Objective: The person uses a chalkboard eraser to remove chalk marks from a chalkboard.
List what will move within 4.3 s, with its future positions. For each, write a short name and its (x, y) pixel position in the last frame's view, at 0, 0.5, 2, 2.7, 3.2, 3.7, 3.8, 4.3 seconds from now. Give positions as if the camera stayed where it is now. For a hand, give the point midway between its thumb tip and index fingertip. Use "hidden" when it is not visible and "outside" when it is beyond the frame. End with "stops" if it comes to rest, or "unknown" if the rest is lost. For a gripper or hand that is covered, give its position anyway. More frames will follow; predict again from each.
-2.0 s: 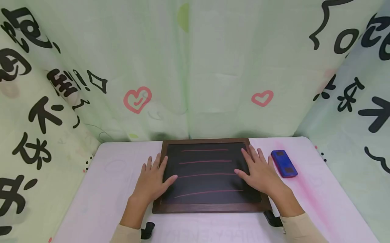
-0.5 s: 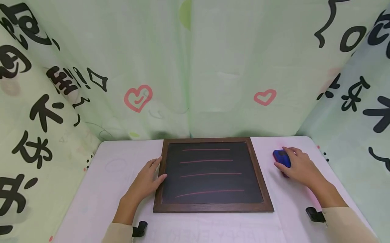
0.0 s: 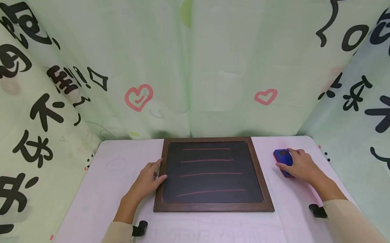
blue chalkboard eraser: (285, 162) (285, 161) (285, 162) (284, 156) (279, 149) (270, 147) (268, 146) (258, 145)
right hand: (286, 156) (289, 160) (289, 162) (289, 156) (284, 151) (275, 148) (273, 147) (263, 145)

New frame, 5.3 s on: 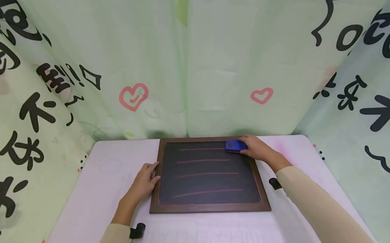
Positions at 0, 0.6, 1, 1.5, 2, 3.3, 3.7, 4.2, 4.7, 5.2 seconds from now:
blue chalkboard eraser: (237, 146) (230, 146) (224, 146) (215, 146) (200, 146) (175, 148) (185, 147) (210, 148) (230, 146) (231, 146)
right hand: (242, 145) (235, 145) (229, 145) (220, 145) (206, 146) (183, 148) (193, 147) (217, 147) (236, 146) (237, 146)

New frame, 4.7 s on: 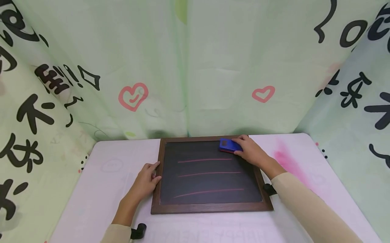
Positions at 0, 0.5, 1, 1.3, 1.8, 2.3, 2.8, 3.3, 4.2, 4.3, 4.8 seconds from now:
blue chalkboard eraser: (231, 146) (232, 146) (225, 145) (213, 145) (192, 146) (179, 149) (174, 152) (184, 152) (221, 149) (225, 149) (233, 151)
right hand: (237, 145) (239, 145) (231, 144) (219, 144) (199, 145) (187, 148) (182, 151) (192, 151) (228, 148) (232, 148) (240, 151)

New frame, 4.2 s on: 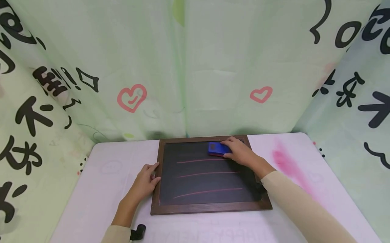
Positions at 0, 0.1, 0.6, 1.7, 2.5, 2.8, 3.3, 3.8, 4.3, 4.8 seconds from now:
blue chalkboard eraser: (219, 148) (224, 149) (232, 151) (211, 151) (184, 152) (177, 154) (173, 157) (175, 160) (194, 158) (218, 156)
right hand: (226, 148) (230, 148) (238, 150) (218, 151) (192, 152) (185, 153) (180, 156) (184, 158) (202, 157) (225, 155)

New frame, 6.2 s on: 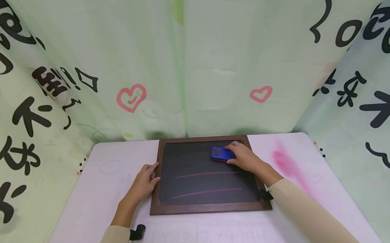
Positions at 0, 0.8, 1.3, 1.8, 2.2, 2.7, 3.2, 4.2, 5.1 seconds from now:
blue chalkboard eraser: (224, 155) (192, 154) (174, 159) (171, 162) (175, 164) (191, 161) (210, 159) (234, 161) (232, 165)
right hand: (229, 154) (199, 154) (182, 157) (180, 160) (184, 162) (198, 160) (217, 158) (241, 160) (238, 164)

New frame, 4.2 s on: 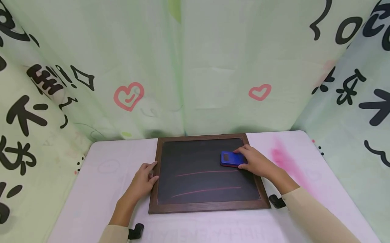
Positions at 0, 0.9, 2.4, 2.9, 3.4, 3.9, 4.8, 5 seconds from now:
blue chalkboard eraser: (233, 159) (230, 163) (193, 167) (176, 170) (170, 173) (174, 174) (219, 169) (229, 169)
right hand: (240, 158) (237, 163) (200, 167) (184, 170) (178, 172) (184, 173) (226, 169) (235, 169)

